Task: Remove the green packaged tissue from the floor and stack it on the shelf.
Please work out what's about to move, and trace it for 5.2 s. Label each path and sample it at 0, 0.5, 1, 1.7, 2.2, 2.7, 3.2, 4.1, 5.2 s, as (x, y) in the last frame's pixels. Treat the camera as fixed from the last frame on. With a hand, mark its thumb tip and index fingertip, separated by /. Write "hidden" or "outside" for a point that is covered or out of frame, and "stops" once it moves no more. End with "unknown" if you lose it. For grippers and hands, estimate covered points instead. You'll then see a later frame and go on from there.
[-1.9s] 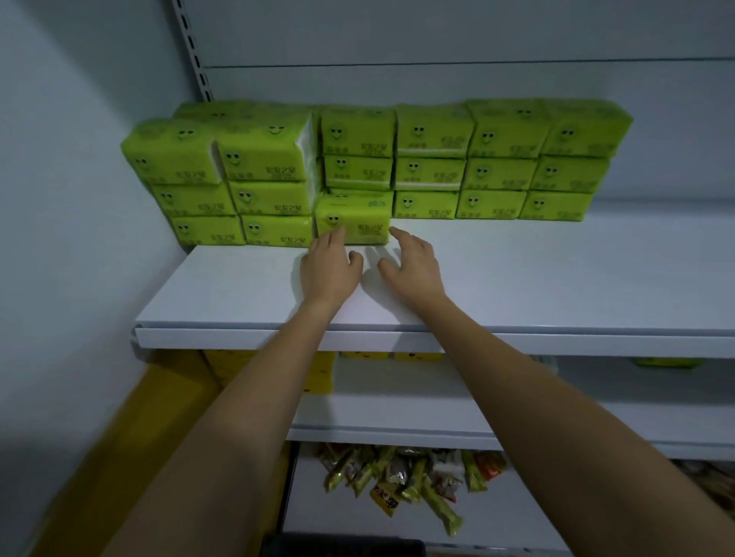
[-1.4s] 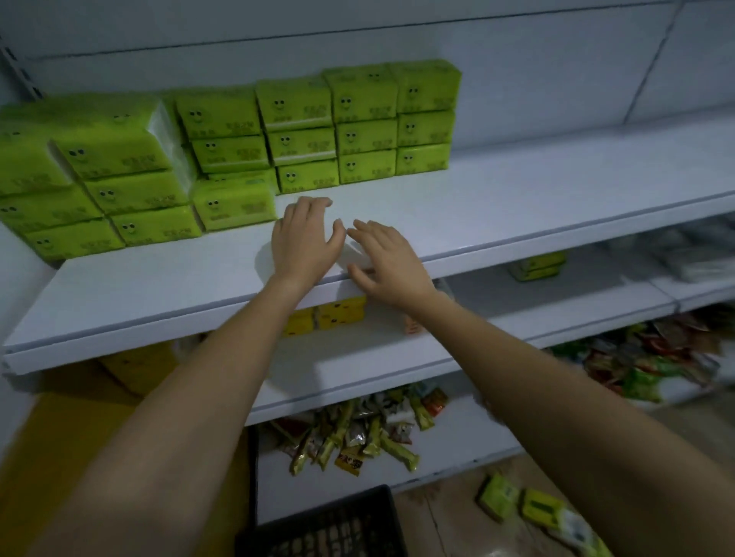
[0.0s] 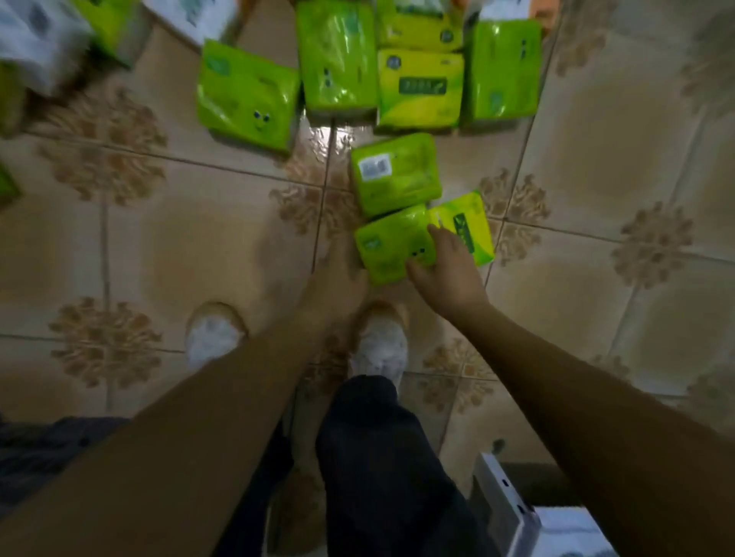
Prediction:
green smiley tissue pack: (396, 243) (369, 271) hidden hidden hidden hidden hidden hidden hidden
green smiley tissue pack: (247, 96) (247, 96) (247, 96) (247, 96) (247, 96) (247, 96) (247, 96) (247, 96) (251, 126)
left hand: (375, 265)/(363, 234) (340, 271)/(325, 258) unknown
right hand: (408, 261)/(434, 225) (396, 265)/(410, 248) unknown

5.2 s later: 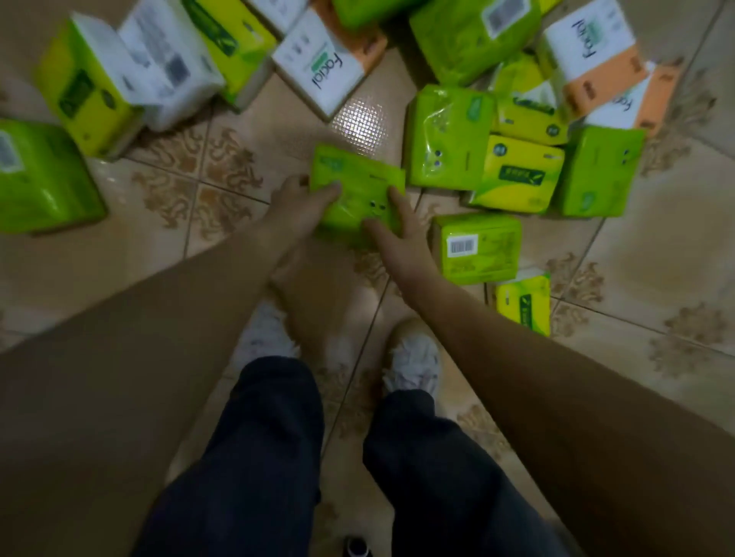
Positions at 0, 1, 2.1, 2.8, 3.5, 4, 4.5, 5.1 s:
green smiley tissue pack: (449, 138) (449, 138) (449, 138) (449, 138) (449, 138) (449, 138) (451, 139) (423, 201)

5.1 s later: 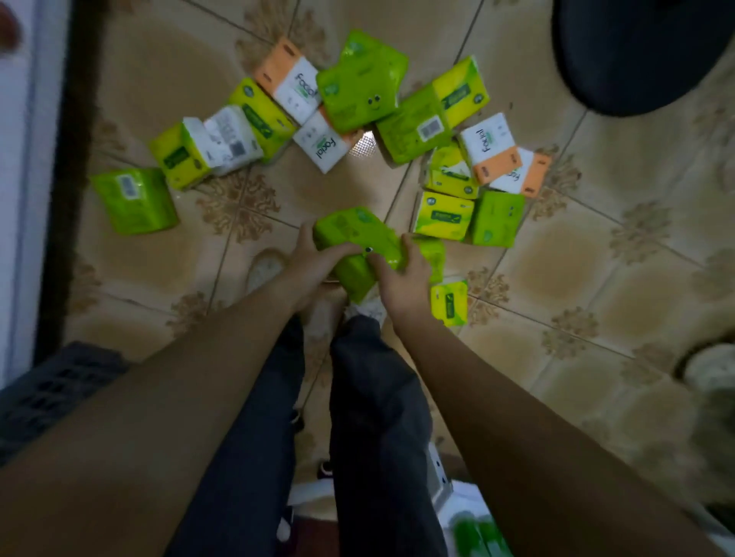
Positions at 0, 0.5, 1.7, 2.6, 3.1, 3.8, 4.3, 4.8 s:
green smiley tissue pack: (357, 92) (357, 92) (357, 92) (357, 92) (357, 92) (357, 92) (357, 85) (323, 111)

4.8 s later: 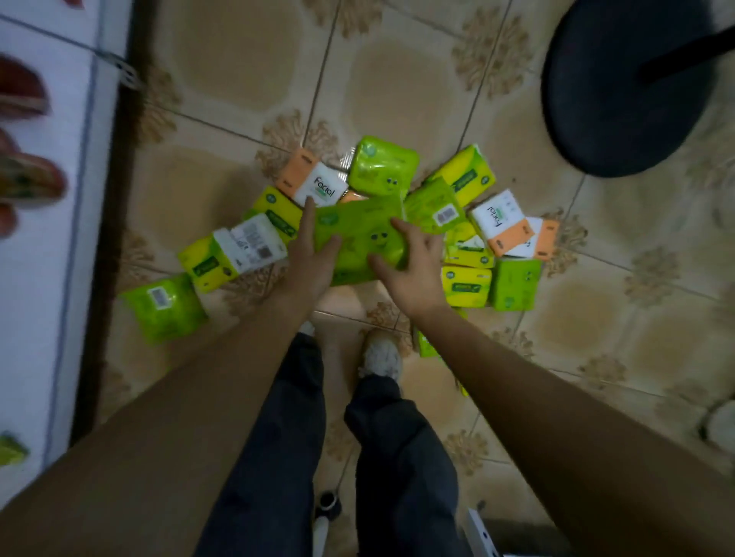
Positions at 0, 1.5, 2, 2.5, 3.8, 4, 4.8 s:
green smiley tissue pack: (384, 168) (384, 168) (384, 168) (384, 168) (384, 168) (384, 168) (399, 204)

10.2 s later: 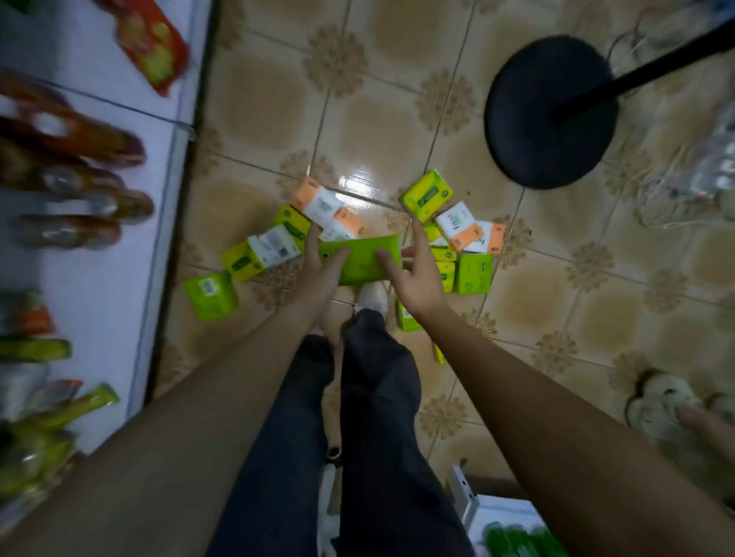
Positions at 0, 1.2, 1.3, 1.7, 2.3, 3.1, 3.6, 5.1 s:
green smiley tissue pack: (408, 317) (408, 317) (408, 317) (408, 317) (408, 317) (408, 317) (408, 317) (185, 416)

